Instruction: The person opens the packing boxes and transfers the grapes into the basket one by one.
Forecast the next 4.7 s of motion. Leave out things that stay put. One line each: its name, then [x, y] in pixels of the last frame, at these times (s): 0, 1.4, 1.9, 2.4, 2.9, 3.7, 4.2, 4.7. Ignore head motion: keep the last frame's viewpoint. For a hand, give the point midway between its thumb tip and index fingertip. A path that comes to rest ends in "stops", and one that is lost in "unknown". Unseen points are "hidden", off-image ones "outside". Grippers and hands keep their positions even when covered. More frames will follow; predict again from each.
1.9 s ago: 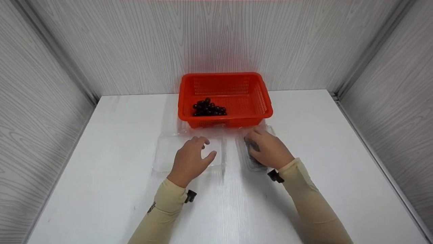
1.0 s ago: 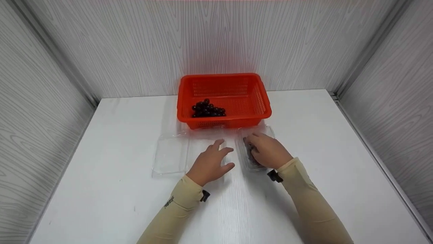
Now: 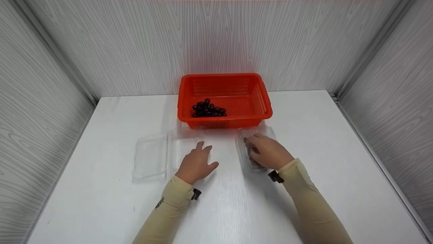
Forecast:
empty clear plastic clamshell box: [168, 155] [157, 154] stops
clear plastic clamshell grape box: [257, 149] [232, 148] [227, 147] stops
bunch of dark grapes: [254, 150] [232, 147] [224, 147] [222, 147] stops
left hand: [211, 151] [222, 146] [223, 149] stops
right hand: [246, 146] [238, 145] [231, 141] [233, 151] [234, 154] [240, 155] stops

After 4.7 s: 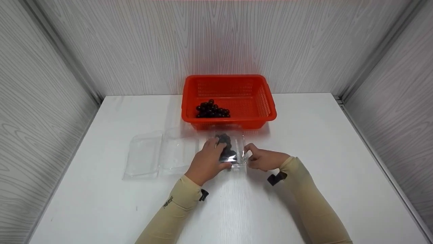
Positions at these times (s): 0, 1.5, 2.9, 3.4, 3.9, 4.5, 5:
left hand: [226, 152] [225, 150] [226, 156] [240, 154] [244, 157] stops

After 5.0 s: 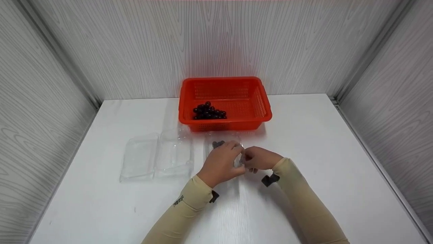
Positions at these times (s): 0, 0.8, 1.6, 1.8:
left hand: [240, 157] [241, 156] [218, 138] [208, 135]

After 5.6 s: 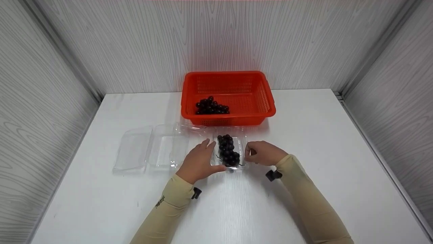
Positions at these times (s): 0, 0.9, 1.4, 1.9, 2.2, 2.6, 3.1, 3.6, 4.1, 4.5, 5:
bunch of dark grapes: [228, 151] [228, 151] [227, 151] [227, 150] [226, 149] [226, 149] [225, 149] [226, 148] [228, 143] [235, 139] [245, 128]
right hand: [244, 156] [230, 146] [225, 148] [222, 149] [219, 151] [222, 154] [220, 153] [221, 152] [222, 145] [229, 138] [238, 128]

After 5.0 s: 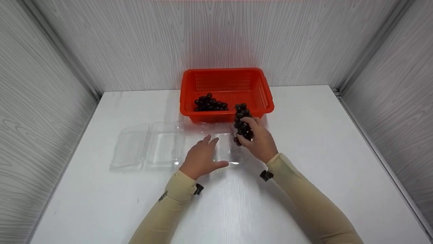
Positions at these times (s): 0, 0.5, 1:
bunch of dark grapes: [244, 124] [250, 116] [250, 113]
right hand: [237, 124] [245, 118] [247, 111]

